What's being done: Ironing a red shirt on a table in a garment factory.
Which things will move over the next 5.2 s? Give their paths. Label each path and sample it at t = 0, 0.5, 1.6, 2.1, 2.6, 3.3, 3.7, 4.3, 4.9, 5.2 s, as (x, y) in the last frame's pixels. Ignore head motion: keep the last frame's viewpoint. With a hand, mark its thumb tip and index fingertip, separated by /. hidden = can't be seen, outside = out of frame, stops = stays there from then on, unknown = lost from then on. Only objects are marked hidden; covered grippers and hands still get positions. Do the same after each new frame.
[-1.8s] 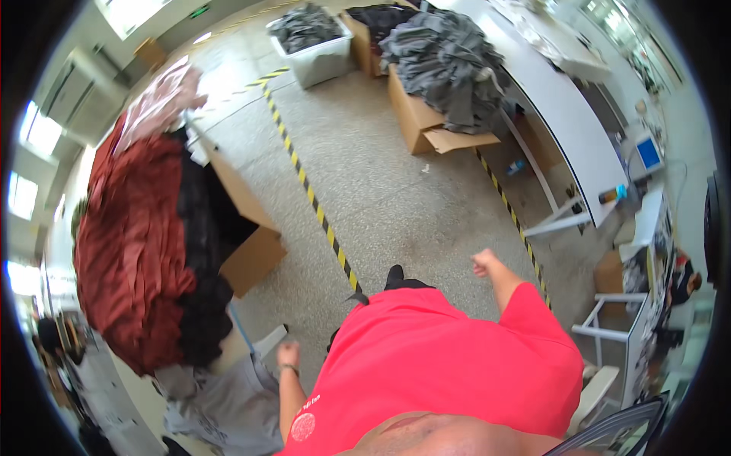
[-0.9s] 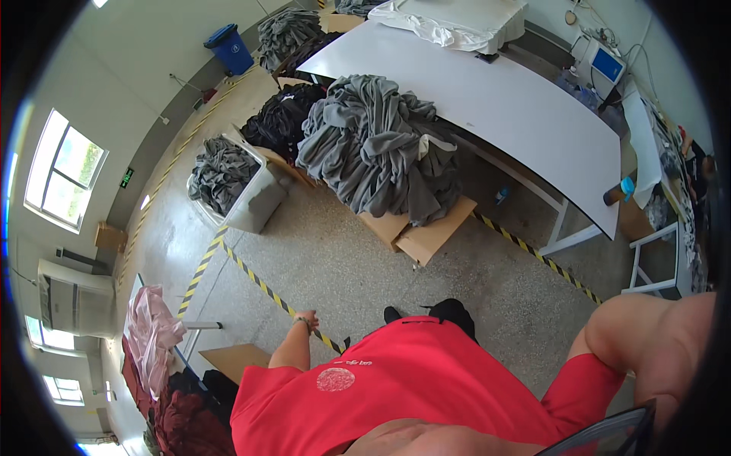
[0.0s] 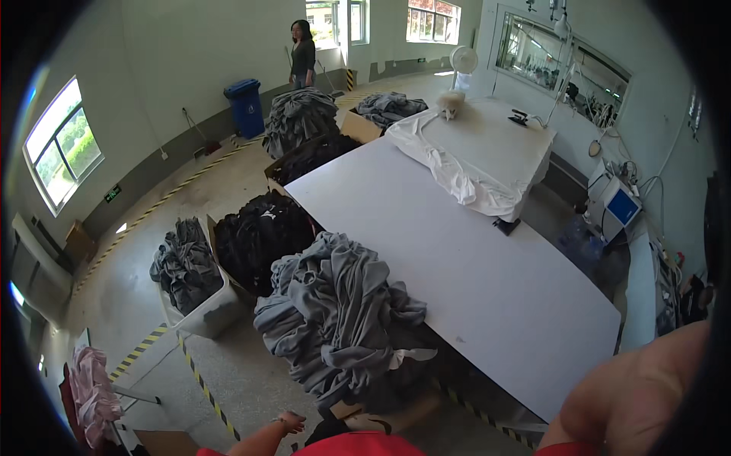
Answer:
bundle of gray garments: (337, 313) (337, 313) (315, 284) (413, 181) (395, 184) (327, 211) stops
left hand: (305, 419)/(302, 423) (295, 363)/(297, 363) (273, 292)/(275, 278) (374, 120)/(364, 115) outside (250, 429)/(252, 426) (182, 449)/(187, 449) (119, 366)/(124, 369) (86, 334)/(84, 338) (86, 341)/(81, 348)
right hand: (643, 208)/(636, 161) (450, 274)/(440, 259) (340, 310)/(345, 281) (461, 125)/(478, 114) (394, 262)/(398, 243) (256, 311)/(257, 302) (305, 389)/(306, 384) (157, 274)/(159, 274) (120, 281)/(124, 280) (126, 258)/(129, 258)

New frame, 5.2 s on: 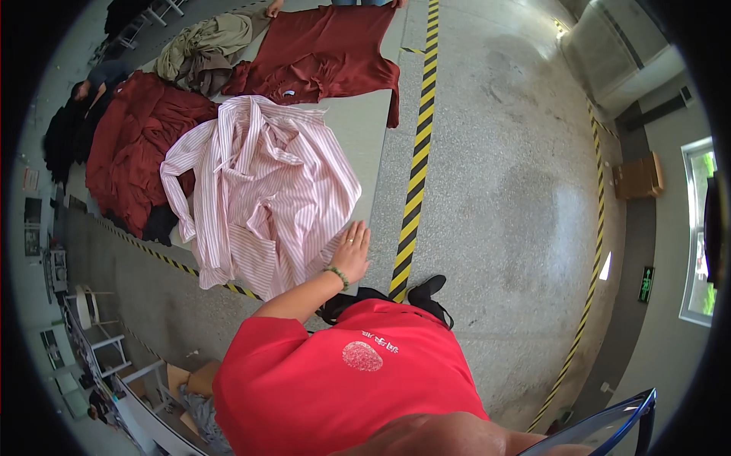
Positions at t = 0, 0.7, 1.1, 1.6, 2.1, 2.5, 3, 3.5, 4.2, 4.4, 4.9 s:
left hand: (372, 255)/(369, 226) (389, 152)/(364, 139) (381, 133)/(347, 125) (386, 135)/(357, 141) (415, 108)/(407, 120) (473, 124)/(475, 131) (455, 66)/(455, 74) (473, 81)/(475, 87) (460, 75)/(461, 82) (464, 78)/(466, 83) (452, 69)/(453, 75)
right hand: (476, 381)/(476, 380) (532, 158)/(530, 152) (522, 146)/(521, 147) (427, 36)/(427, 39) (451, 34)/(454, 36) (437, 32)/(439, 34) (422, 19)/(425, 21) (413, 23)/(415, 25) (384, 18)/(378, 25) (397, 21)/(399, 23) (411, 22)/(414, 23)

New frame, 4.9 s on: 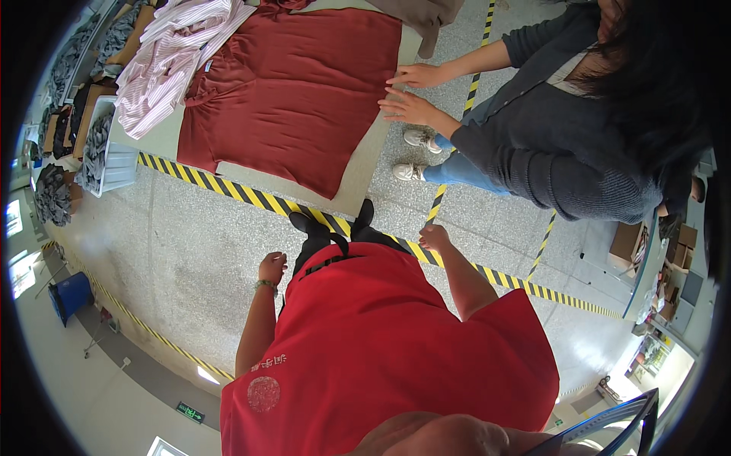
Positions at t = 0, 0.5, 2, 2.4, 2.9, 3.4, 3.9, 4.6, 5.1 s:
left hand: (284, 255)/(283, 254) (282, 271)/(281, 271) (285, 264)/(283, 262) (288, 261)/(284, 261) (285, 263)/(282, 262) (287, 261)/(283, 260) (288, 261)/(284, 260) (287, 268)/(283, 266) (280, 275)/(277, 275)
right hand: (420, 231)/(419, 236) (414, 225)/(414, 229) (412, 226)/(411, 228) (412, 227)/(413, 230) (408, 223)/(408, 225) (411, 228)/(411, 231) (412, 229)/(411, 231) (352, 147)/(351, 143) (329, 179)/(327, 145)

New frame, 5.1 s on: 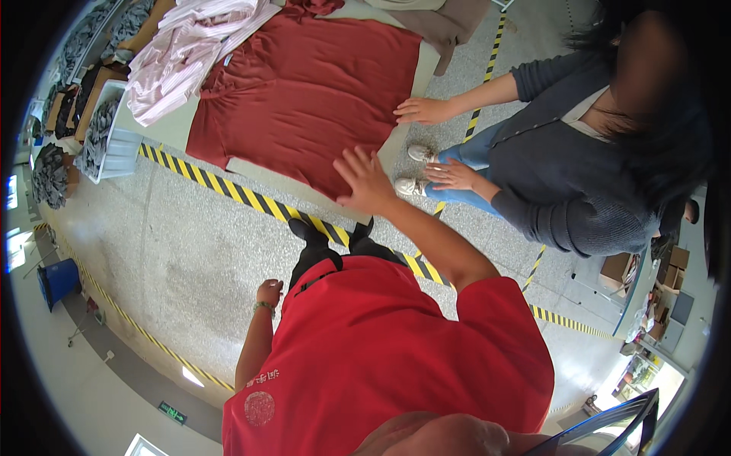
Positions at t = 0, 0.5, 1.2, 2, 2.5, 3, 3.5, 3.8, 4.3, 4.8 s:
dark red short-sleeved shirt: (311, 100) (311, 100) (311, 100) (301, 109) (306, 100) (308, 103) (310, 106) (301, 111) (305, 111) (308, 103)
left hand: (280, 280)/(277, 280) (281, 259)/(276, 258) (290, 261)/(285, 259) (226, 161)/(226, 158) (245, 79)/(239, 75) (289, 85)/(277, 86) (278, 59)/(269, 56) (261, 79)/(254, 71) (240, 145)/(244, 147) (246, 144)/(247, 148)
right hand: (345, 188)/(348, 154) (355, 203)/(356, 166) (416, 245)/(418, 246) (358, 190)/(360, 191) (410, 123)/(421, 125) (410, 125)/(417, 126) (405, 94)/(411, 94) (392, 140)/(396, 144) (351, 194)/(350, 203) (339, 196)/(344, 202)

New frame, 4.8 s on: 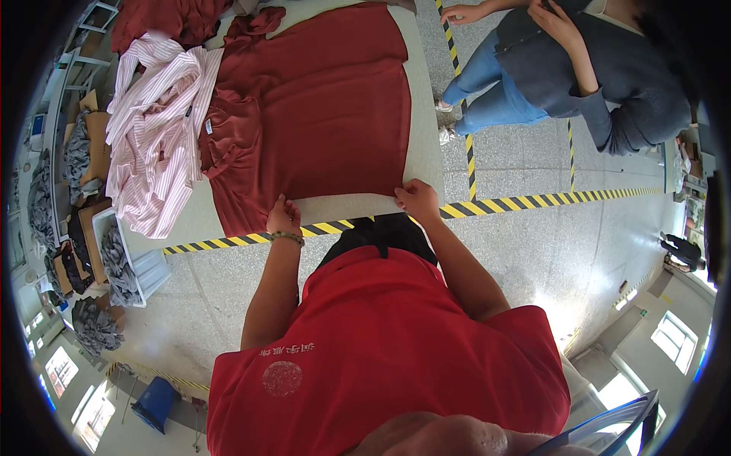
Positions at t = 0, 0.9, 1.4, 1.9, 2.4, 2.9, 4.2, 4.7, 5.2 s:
dark red short-sleeved shirt: (314, 123) (314, 109) (322, 115) (316, 114) (325, 114) stops
left hand: (280, 195)/(282, 197) (320, 211)/(315, 209) (372, 203)/(374, 207) (392, 202)/(394, 206) (396, 221)/(399, 222) (401, 221)/(401, 226) stops
right hand: (399, 191)/(405, 194) (435, 150)/(439, 149) (433, 64)/(434, 64) (384, 17)/(383, 15) (378, 3)/(376, 5) (375, 6)/(372, 7) (377, 4)/(374, 6) (382, 8)/(381, 9) (391, 8)/(390, 1)

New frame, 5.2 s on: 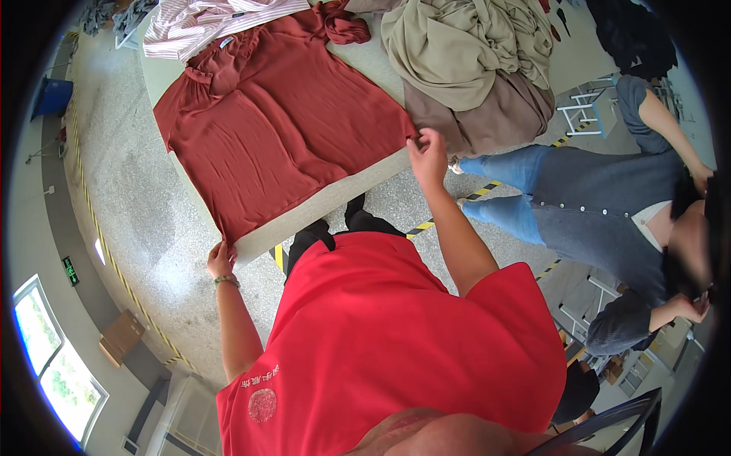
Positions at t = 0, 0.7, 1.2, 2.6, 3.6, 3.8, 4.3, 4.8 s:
left hand: (223, 242)/(223, 242) (320, 187)/(320, 179) (319, 191)/(319, 188) (237, 292)/(239, 293) (236, 268)/(237, 268) (233, 267)/(235, 268) (240, 264)/(240, 264) (239, 263)/(238, 263)
right hand: (414, 138)/(424, 134) (423, 133)/(430, 126) (424, 129)/(428, 127) (270, 237)/(285, 191) (358, 297)/(366, 293) stops

